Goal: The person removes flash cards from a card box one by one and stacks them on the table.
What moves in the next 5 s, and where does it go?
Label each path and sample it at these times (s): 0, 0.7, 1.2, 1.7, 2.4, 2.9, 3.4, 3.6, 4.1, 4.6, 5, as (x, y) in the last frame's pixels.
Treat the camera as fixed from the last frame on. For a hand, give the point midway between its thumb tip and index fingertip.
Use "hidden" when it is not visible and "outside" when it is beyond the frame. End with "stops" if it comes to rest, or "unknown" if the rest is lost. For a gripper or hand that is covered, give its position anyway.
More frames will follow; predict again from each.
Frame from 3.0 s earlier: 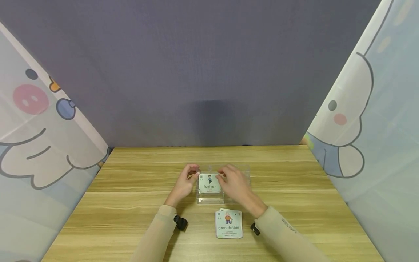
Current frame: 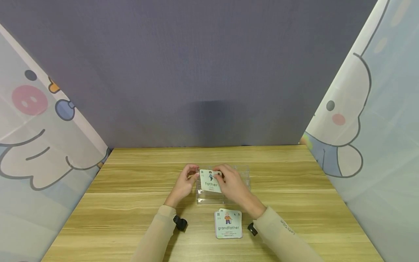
white "father" flash card: (211, 181) (214, 180) (217, 182) (218, 184) (222, 188) (224, 194) (224, 200) (225, 201) (227, 204) (228, 208) (228, 212)
right hand: (212, 175) (217, 174) (220, 176) (221, 178) (226, 182) (228, 189) (228, 195) (229, 196) (232, 198) (232, 203) (232, 206)

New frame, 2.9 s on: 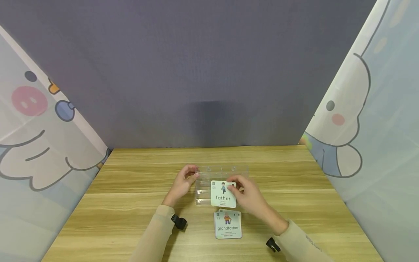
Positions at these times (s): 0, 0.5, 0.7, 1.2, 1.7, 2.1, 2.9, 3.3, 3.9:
white "father" flash card: (223, 194) (223, 201) (224, 201) (227, 204) (228, 209) (228, 212) (228, 219) (228, 221) (228, 223)
right hand: (227, 189) (227, 195) (228, 196) (232, 198) (231, 203) (231, 206) (230, 214) (230, 215) (230, 218)

